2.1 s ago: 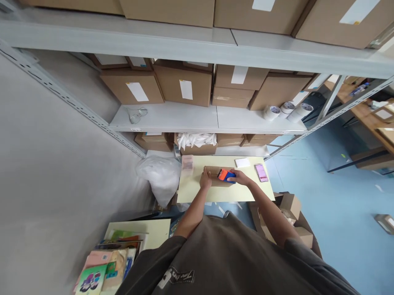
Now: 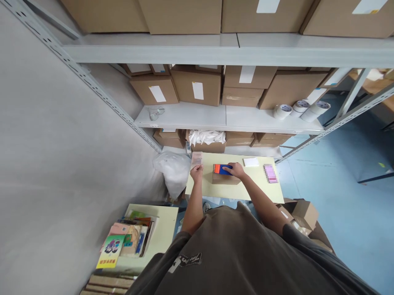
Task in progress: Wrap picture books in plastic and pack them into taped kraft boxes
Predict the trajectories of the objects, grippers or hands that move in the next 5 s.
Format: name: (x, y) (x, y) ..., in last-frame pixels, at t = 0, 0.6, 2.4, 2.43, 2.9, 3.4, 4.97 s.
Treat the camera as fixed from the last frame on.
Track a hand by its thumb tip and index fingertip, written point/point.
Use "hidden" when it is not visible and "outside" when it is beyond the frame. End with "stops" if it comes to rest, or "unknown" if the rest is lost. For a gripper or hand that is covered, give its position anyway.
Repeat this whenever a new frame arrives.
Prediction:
orange and blue tape dispenser: (223, 170) (223, 169) (244, 163) (243, 164) (239, 167) (239, 168) (225, 169)
left hand: (202, 165)/(204, 166) (210, 168)/(210, 172) (219, 178)/(216, 163) (219, 177)/(216, 163) (220, 177)/(216, 164) (227, 164)/(228, 169) unknown
right hand: (223, 167)/(227, 170) (223, 166)/(226, 169) (246, 160)/(249, 166) (245, 160)/(248, 166) (240, 165)/(242, 169) (241, 166)/(243, 170) (223, 167)/(230, 168)

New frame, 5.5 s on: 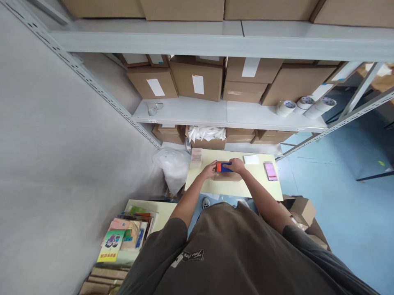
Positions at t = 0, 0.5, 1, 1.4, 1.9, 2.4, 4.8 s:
small kraft cardboard box: (226, 175) (228, 173) (229, 171) (232, 170) (233, 171) (233, 170) (232, 167)
orange and blue tape dispenser: (224, 167) (225, 167) (242, 167) (266, 170) (264, 171) (257, 176) (255, 179)
right hand: (223, 164)/(230, 166) (223, 165)/(230, 165) (240, 166)/(247, 167) (265, 168)/(271, 169) (261, 170)/(267, 170) (260, 175)/(262, 178) (246, 179)/(246, 168)

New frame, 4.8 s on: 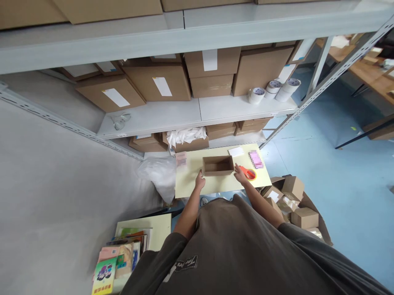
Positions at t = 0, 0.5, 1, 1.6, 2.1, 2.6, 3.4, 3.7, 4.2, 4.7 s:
right hand: (233, 174)/(232, 163) (234, 162)/(233, 163) unknown

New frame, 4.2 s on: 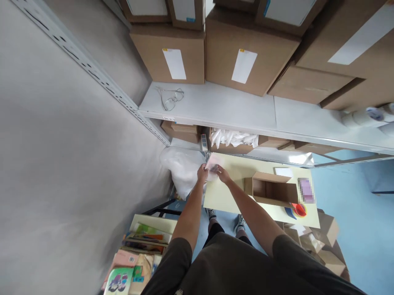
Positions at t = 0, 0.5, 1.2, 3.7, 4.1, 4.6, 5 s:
orange and blue tape dispenser: (296, 211) (296, 211) (296, 211) (296, 211) (296, 211) (304, 207) (304, 203)
pink picture book in plastic wrap: (212, 167) (230, 168) (278, 180) hidden hidden hidden hidden
left hand: (207, 169)/(208, 166) (227, 173)/(223, 167) (282, 194)/(279, 193) (257, 191)/(256, 181) (255, 186)/(253, 179) (257, 189)/(257, 180) (258, 190)/(257, 181)
right hand: (214, 171)/(215, 165) (246, 176)/(245, 162) (299, 185)/(293, 181) (275, 194)/(272, 184) (284, 195)/(283, 184) (302, 207)/(299, 202) unknown

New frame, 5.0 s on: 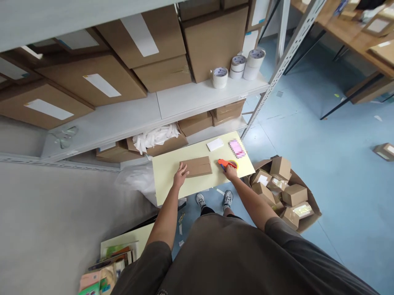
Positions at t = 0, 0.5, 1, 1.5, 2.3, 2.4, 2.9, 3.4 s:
orange and blue tape dispenser: (222, 163) (217, 159) (196, 170) (197, 170) (198, 168) (196, 166) (194, 165) (191, 162)
left hand: (188, 171)/(187, 165) (188, 171)/(188, 164) (189, 172)/(189, 164) (190, 165)/(194, 165) (190, 163)/(192, 164) (188, 162)/(190, 163) stops

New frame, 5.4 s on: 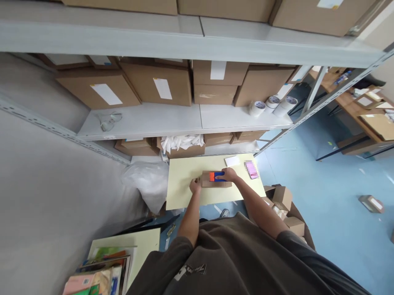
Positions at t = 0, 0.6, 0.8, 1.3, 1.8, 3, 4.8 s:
small kraft cardboard box: (216, 181) (220, 180) (221, 177) (215, 177) (201, 176) (213, 174) (216, 177)
orange and blue tape dispenser: (217, 176) (228, 175) (252, 178) (244, 178) (208, 172) (236, 177) (238, 180)
left hand: (202, 176)/(202, 180) (208, 174)/(210, 175) (209, 173)/(210, 175) (201, 172)/(204, 175) (191, 169)/(193, 170) (200, 171)/(202, 171) (202, 172)/(200, 172)
right hand: (215, 178)/(222, 177) (226, 176)/(233, 175) (247, 178)/(254, 178) (240, 179)/(248, 179) (205, 174)/(214, 171) (233, 177)/(240, 178) (235, 181)/(242, 182)

